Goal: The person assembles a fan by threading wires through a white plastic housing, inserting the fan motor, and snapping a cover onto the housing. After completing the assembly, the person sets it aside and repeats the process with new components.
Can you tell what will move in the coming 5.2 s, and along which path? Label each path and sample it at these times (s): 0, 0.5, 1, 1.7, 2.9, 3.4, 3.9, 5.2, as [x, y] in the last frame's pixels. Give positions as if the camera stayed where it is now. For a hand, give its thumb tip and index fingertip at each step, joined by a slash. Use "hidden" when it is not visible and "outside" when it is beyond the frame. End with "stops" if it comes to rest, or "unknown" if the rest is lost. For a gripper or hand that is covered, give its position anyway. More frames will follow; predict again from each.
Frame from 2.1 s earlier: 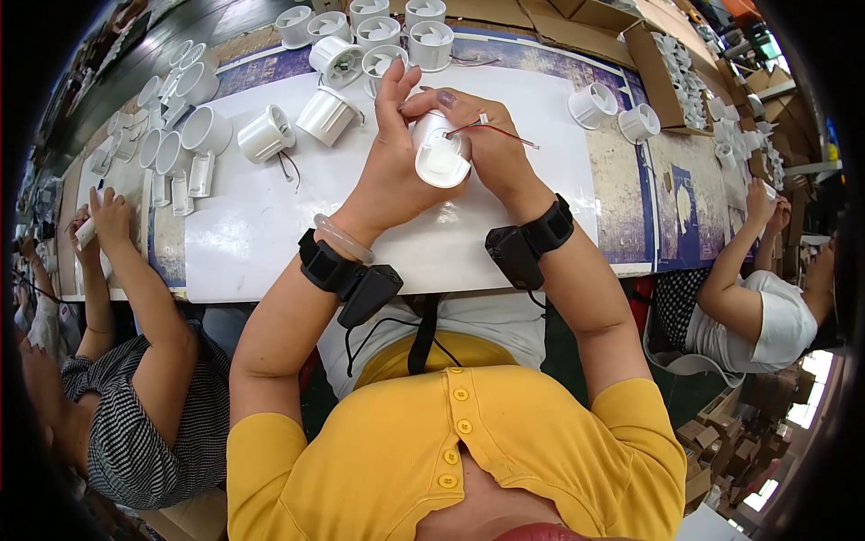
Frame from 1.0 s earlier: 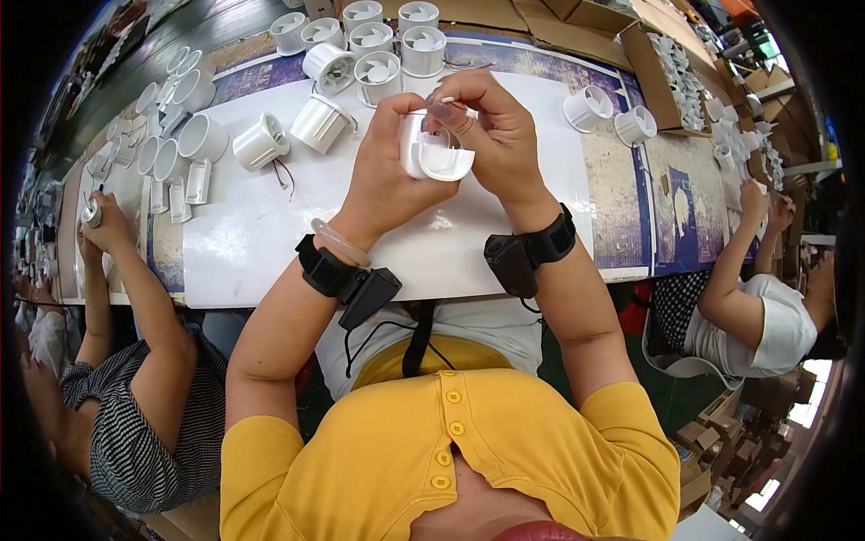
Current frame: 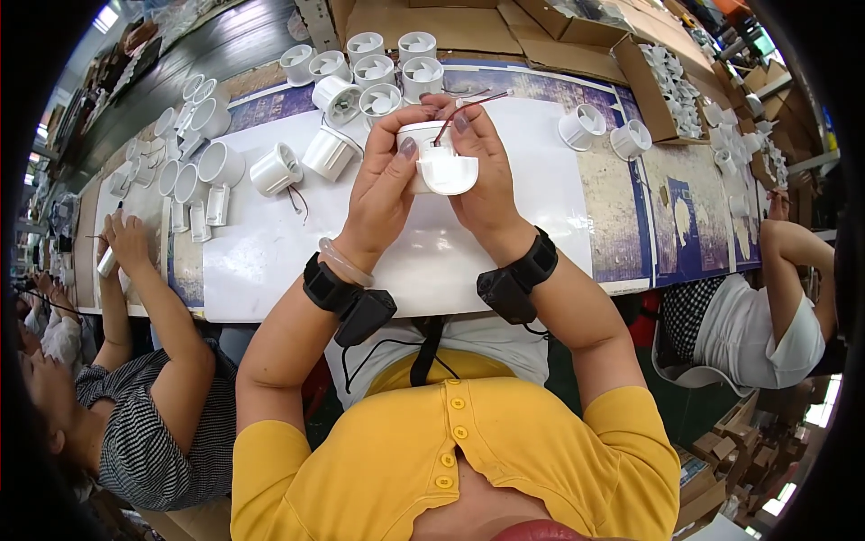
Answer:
white fan housing with handle and wired motor: [435, 156] [436, 163] [424, 158] [442, 148] [450, 120] [424, 143] [428, 157] [482, 119]
left hand: [416, 149]/[424, 113] [408, 135]/[426, 123] [375, 128]/[415, 131] [440, 154]/[427, 119] [376, 125]/[355, 104] [432, 154]/[408, 98] [410, 145]/[416, 119] [448, 152]/[435, 115]
right hand: [461, 119]/[438, 102] [477, 116]/[449, 119] [461, 116]/[435, 122] [505, 101]/[460, 112] [420, 153]/[462, 78] [429, 182]/[434, 92] [449, 134]/[434, 119] [502, 85]/[477, 75]

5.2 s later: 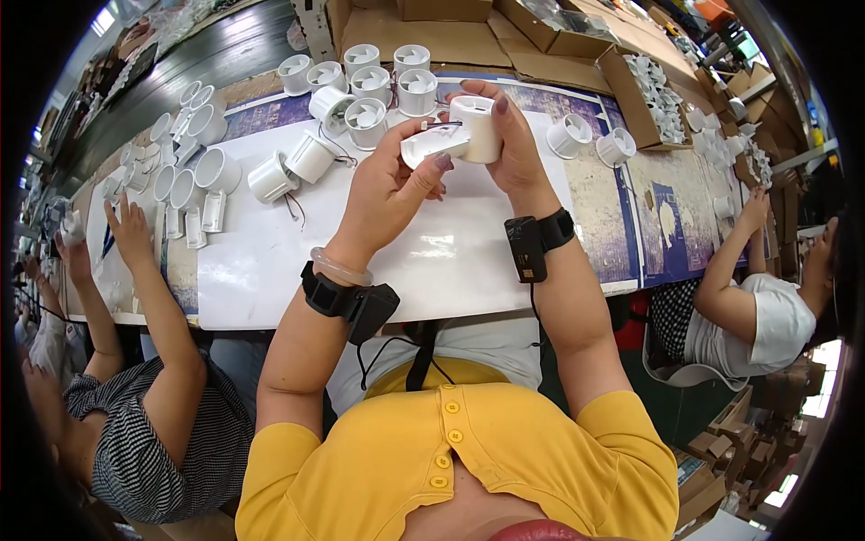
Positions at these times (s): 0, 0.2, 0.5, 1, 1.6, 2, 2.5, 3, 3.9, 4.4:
white fan housing with handle and wired motor: [472, 130] [471, 132] [394, 92] [132, 181] hidden hidden hidden hidden hidden hidden
white fan housing with handle and grille: [218, 172] [218, 172] [218, 172] [218, 172] [218, 172] [218, 172] [268, 206] [351, 260] [320, 304] [283, 304]
white cylindrical fan motor with wires: [309, 158] [309, 158] [309, 158] [309, 158] [309, 158] [332, 165] [404, 233] [404, 233] [404, 233] [285, 240]
white cylindrical fan motor with blades: [569, 135] [569, 135] [569, 135] [569, 135] [569, 135] [569, 135] [569, 135] [569, 135] [395, 131] [405, 129]
white cylindrical fan motor with blades: [615, 146] [615, 146] [615, 146] [615, 146] [615, 146] [615, 146] [615, 146] [601, 144] [407, 88] [410, 90]
left hand: [441, 161]/[427, 126] [433, 160]/[425, 128] [329, 133]/[338, 109] [134, 200]/[127, 202] [197, 191]/[149, 177] [350, 179]/[329, 129] [219, 160]/[197, 144] [322, 229]/[351, 196] [315, 282]/[329, 244] [267, 277]/[291, 258]
right hand: [491, 96]/[467, 88] [472, 116]/[465, 92] [561, 99]/[507, 68] [510, 95]/[469, 80] [499, 91]/[457, 85] [459, 107]/[426, 108] [428, 126]/[430, 110] [604, 119]/[613, 113] [376, 159]/[397, 86] [326, 213]/[308, 196]

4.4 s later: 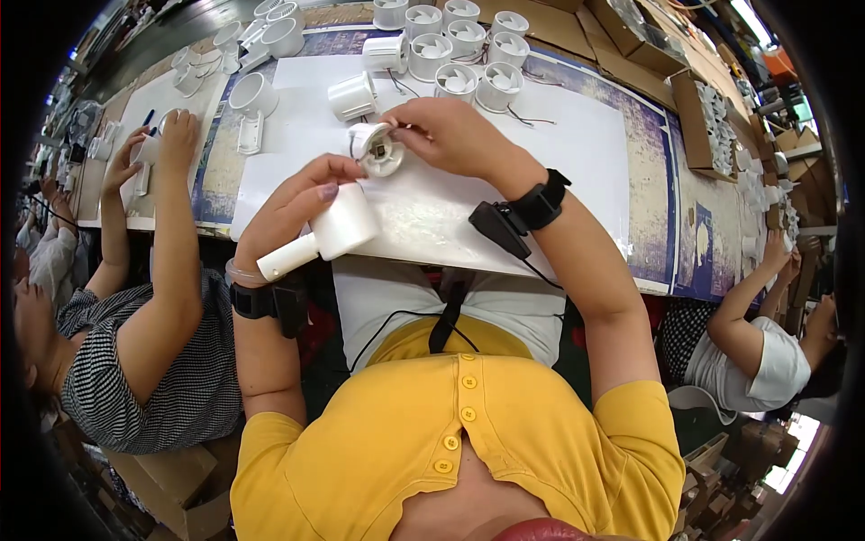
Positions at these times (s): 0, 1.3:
white fan housing with handle and grille: [343, 220] [445, 121]
white cylindrical fan motor with wires: [377, 149] [534, 127]
left hand: [337, 187]/[362, 176] [456, 162]/[439, 114]
right hand: [406, 142]/[389, 121] [529, 151]/[527, 97]

